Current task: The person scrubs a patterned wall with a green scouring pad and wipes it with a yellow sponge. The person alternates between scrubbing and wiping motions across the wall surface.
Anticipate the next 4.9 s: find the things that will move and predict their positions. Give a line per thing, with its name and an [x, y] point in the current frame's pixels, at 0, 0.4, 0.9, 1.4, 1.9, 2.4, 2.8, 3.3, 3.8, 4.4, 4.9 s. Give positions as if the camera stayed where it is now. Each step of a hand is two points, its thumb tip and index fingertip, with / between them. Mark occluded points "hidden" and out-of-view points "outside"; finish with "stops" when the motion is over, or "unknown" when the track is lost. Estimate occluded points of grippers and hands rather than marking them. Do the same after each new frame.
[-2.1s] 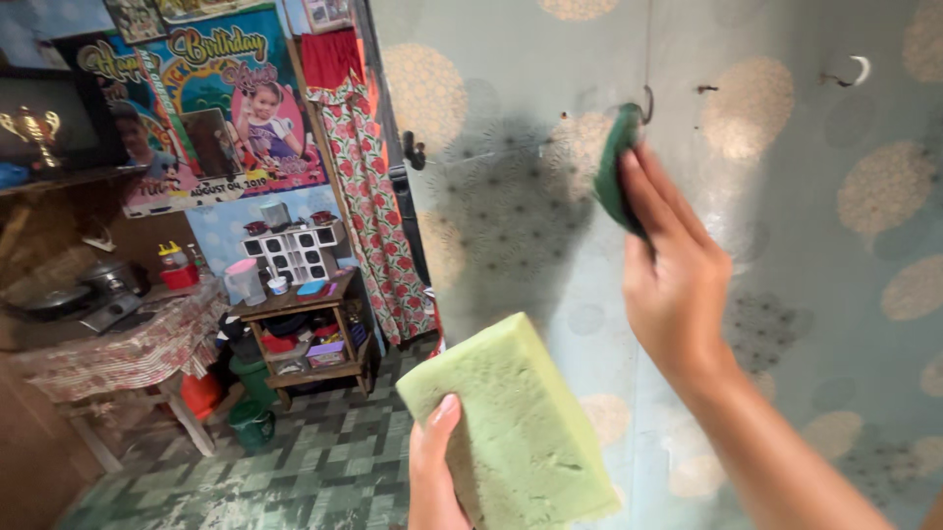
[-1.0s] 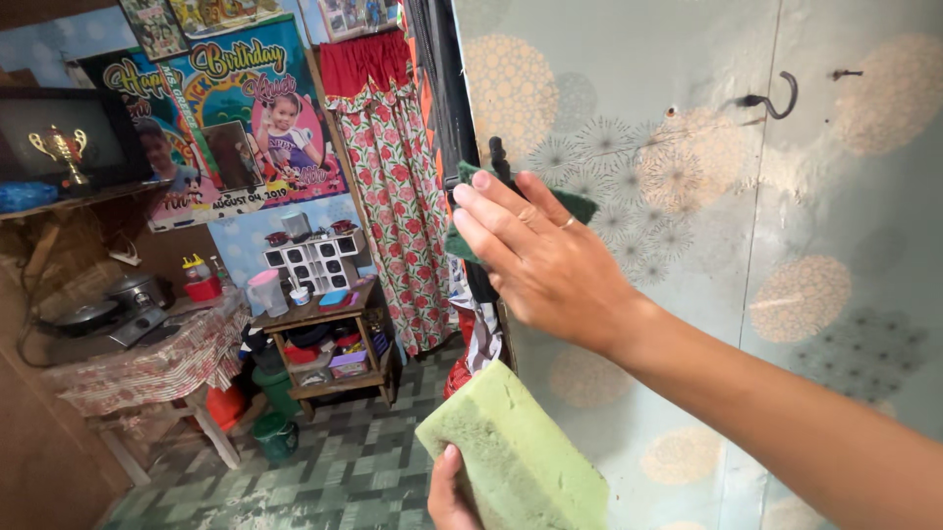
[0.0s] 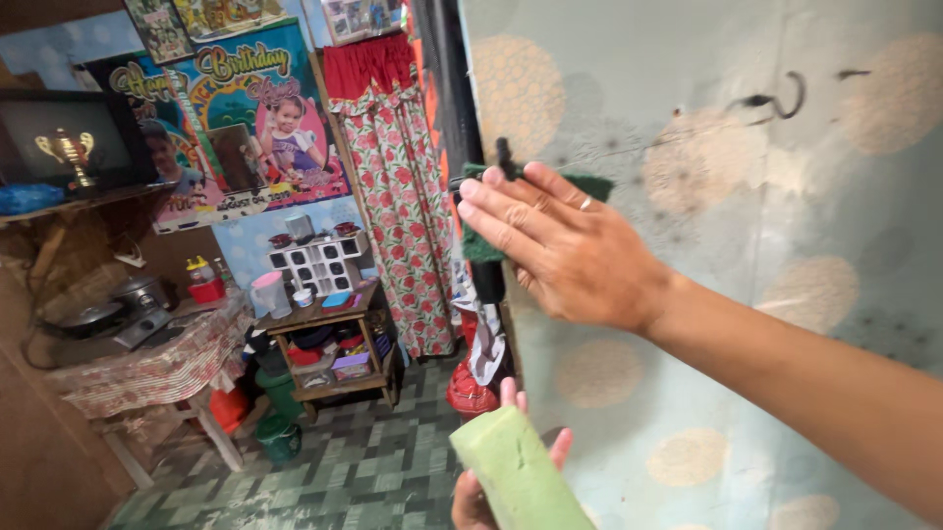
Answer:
dark green scouring pad: [523, 209] [610, 184] [608, 112] [585, 156] [514, 240] [646, 181] [744, 173] [790, 169] [686, 196] [621, 236] [594, 233]
large yellow-green sponge: [519, 476] [531, 471] [513, 476] [528, 488] [533, 495] [557, 492] [572, 493] [620, 486] [621, 475] [614, 486] [623, 495]
left hand: [469, 472]/[495, 400] [484, 471]/[506, 399] [473, 470]/[497, 409] [477, 480]/[494, 405] [484, 480]/[495, 406] [503, 476]/[512, 394] [517, 487]/[511, 391] [575, 493]/[520, 378] [593, 480]/[510, 385] [580, 496]/[518, 386] [582, 506]/[523, 386]
right hand: [526, 263]/[470, 207] [592, 240]/[563, 174] [575, 165]/[558, 81] [576, 207]/[533, 168] [494, 287]/[455, 241] [604, 222]/[597, 160] [706, 197]/[729, 124] [745, 192]/[772, 125] [654, 239]/[649, 168] [604, 282]/[575, 222] [580, 283]/[542, 223]

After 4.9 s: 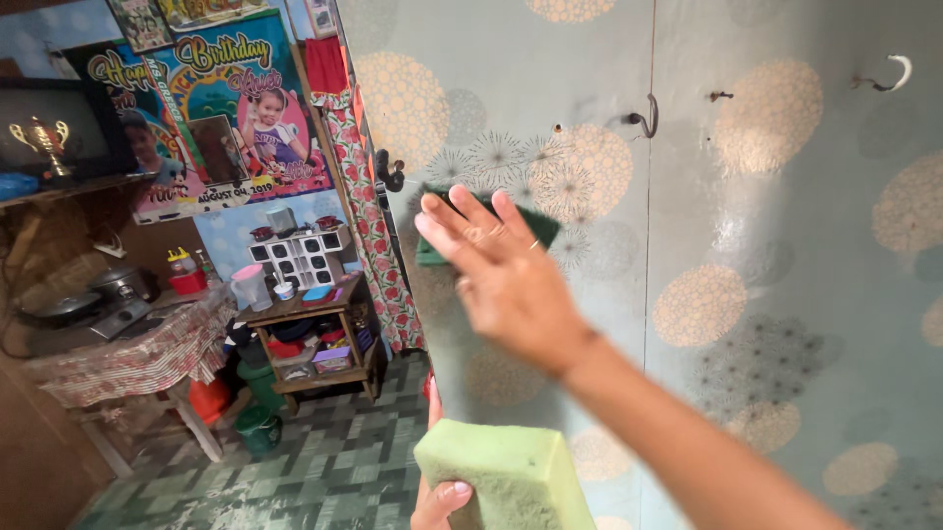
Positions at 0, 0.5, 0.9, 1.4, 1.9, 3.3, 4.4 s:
dark green scouring pad: [479, 231] [476, 222] [624, 175] [479, 200] [511, 192] [515, 188] [420, 222]
left hand: [457, 486]/[438, 373] [466, 493]/[448, 374] [465, 486]/[463, 380] [456, 488]/[436, 369] [471, 494]/[444, 382] [469, 495]/[438, 382] [473, 495]/[435, 381]
right hand: [468, 278]/[425, 221] [482, 262]/[426, 229] [615, 224]/[565, 183] [477, 246]/[429, 219] [527, 245]/[461, 211] [510, 236]/[459, 200] [424, 265]/[363, 244]

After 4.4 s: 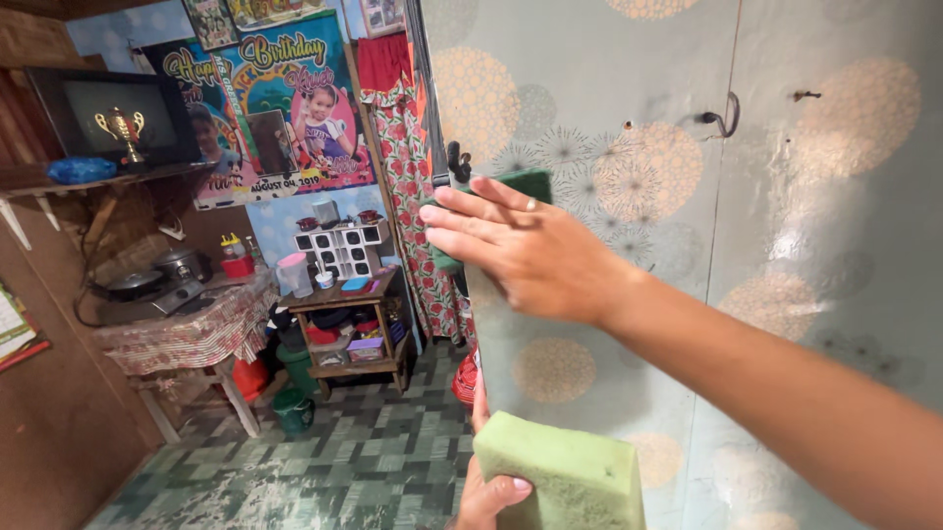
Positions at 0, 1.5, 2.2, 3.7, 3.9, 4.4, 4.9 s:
dark green scouring pad: [486, 216] [739, 164] [750, 214] hidden [644, 306] [611, 361] [607, 372]
large yellow-green sponge: [563, 476] [563, 474] [586, 363] [691, 400] [714, 427] outside [887, 115]
left hand: [516, 488]/[478, 375] [524, 492]/[466, 384] [558, 343]/[557, 315] [628, 353]/[631, 334] [658, 357]/[649, 328] [635, 364]/[617, 324] [624, 376]/[614, 340]
right hand: [487, 257]/[432, 233] [696, 191]/[700, 145] [710, 244]/[714, 190] [796, 350]/[696, 320] [805, 470]/[698, 320] [932, 53]/outside [831, 195]/[758, 159]

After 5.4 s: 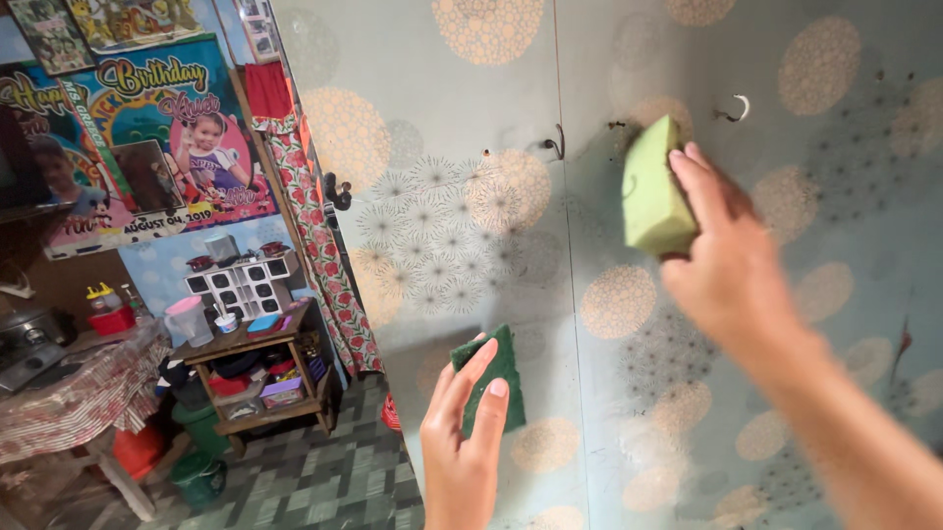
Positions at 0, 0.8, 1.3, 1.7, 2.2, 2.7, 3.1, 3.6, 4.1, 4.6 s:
dark green scouring pad: [489, 380] [486, 384] [465, 400] [383, 421] [330, 443] [308, 452] [323, 445] [289, 459] [290, 465] [283, 481]
large yellow-green sponge: [659, 188] [617, 230] [665, 208] [455, 258] [638, 215] [459, 229] [441, 241] [350, 337] [517, 240] [361, 428]
left hand: [498, 385]/[491, 351] [496, 391]/[494, 359] [466, 404]/[465, 370] [371, 430]/[371, 390] [311, 453]/[317, 414] [294, 465]/[300, 424] [307, 452]/[317, 416] [270, 467]/[284, 428] [273, 473]/[284, 435] [271, 479]/[286, 445]
right hand: [670, 268]/[675, 161] [604, 278]/[565, 212] [650, 245]/[679, 187] [464, 304]/[480, 224] [615, 249]/[642, 190] [436, 273]/[437, 195] [448, 311]/[434, 225] [331, 396]/[296, 321] [512, 294]/[527, 233] [362, 433]/[381, 378]

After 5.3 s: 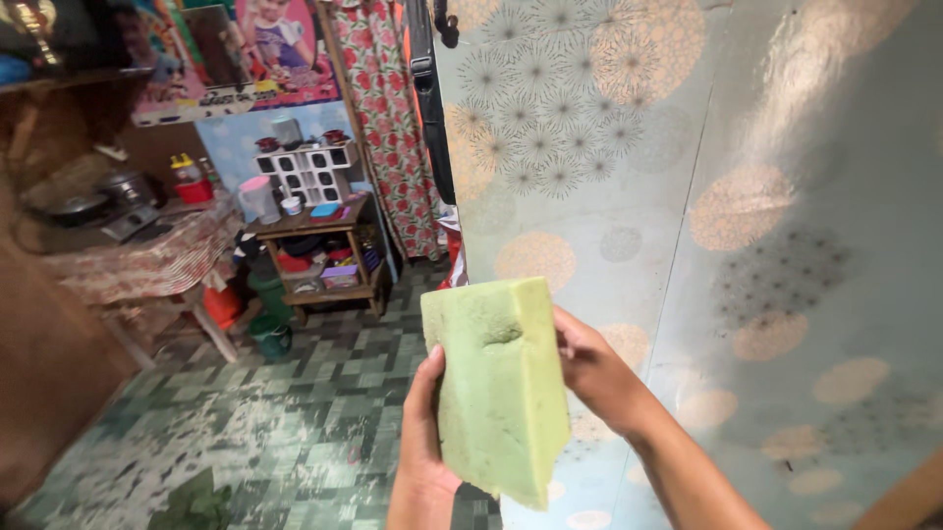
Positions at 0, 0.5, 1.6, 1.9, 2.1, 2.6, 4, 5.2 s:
dark green scouring pad: [456, 232] [570, 89] [502, 134] [493, 181] [492, 167] [491, 207] [500, 238] [492, 260]
large yellow-green sponge: [498, 386] [485, 409] [323, 265] [332, 236] [332, 244] [336, 254] [351, 289] [351, 290]
left hand: [437, 353]/[479, 343] [428, 401]/[462, 362] [347, 261]/[384, 249] [357, 220]/[382, 231] [354, 218]/[381, 234] [348, 221]/[381, 242] [361, 239]/[388, 265] [364, 241]/[396, 266]
right hand: [531, 360]/[514, 311] [550, 145]/[549, 135] [455, 184]/[445, 121] [454, 214]/[441, 162] [451, 206]/[441, 150] [446, 232]/[440, 184] [458, 260]/[457, 217] [459, 278]/[462, 234]

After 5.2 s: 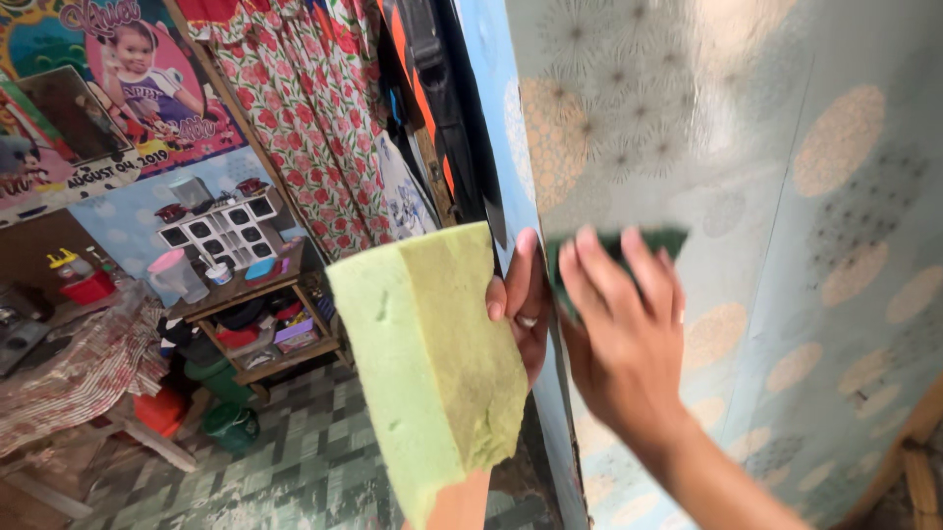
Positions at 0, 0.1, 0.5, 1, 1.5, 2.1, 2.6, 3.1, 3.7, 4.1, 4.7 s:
dark green scouring pad: [611, 268] [613, 211] [611, 213] [612, 261] [627, 297] [644, 241] [636, 251] [645, 233] [606, 119] [592, 223] [596, 182]
large yellow-green sponge: [430, 361] [425, 361] [432, 366] [425, 369] [432, 385] [439, 458] [423, 414] [439, 384] [450, 386] [446, 390] [456, 390]
left hand: [424, 291]/[482, 311] [425, 290]/[481, 311] [432, 289]/[479, 309] [433, 289]/[475, 306] [429, 311]/[487, 337] [429, 405]/[481, 416] [416, 362]/[471, 383] [422, 341]/[472, 321] [434, 331]/[505, 356] [451, 324]/[504, 356] [446, 326]/[510, 353]
right hand: [563, 303]/[562, 246] [563, 256]/[567, 199] [555, 262]/[559, 203] [559, 302]/[559, 244] [588, 343]/[578, 281] [639, 210]/[657, 185] [598, 284]/[603, 240] [640, 270]/[607, 221] [625, 201]/[576, 141] [603, 279]/[558, 229] [583, 250]/[563, 193]

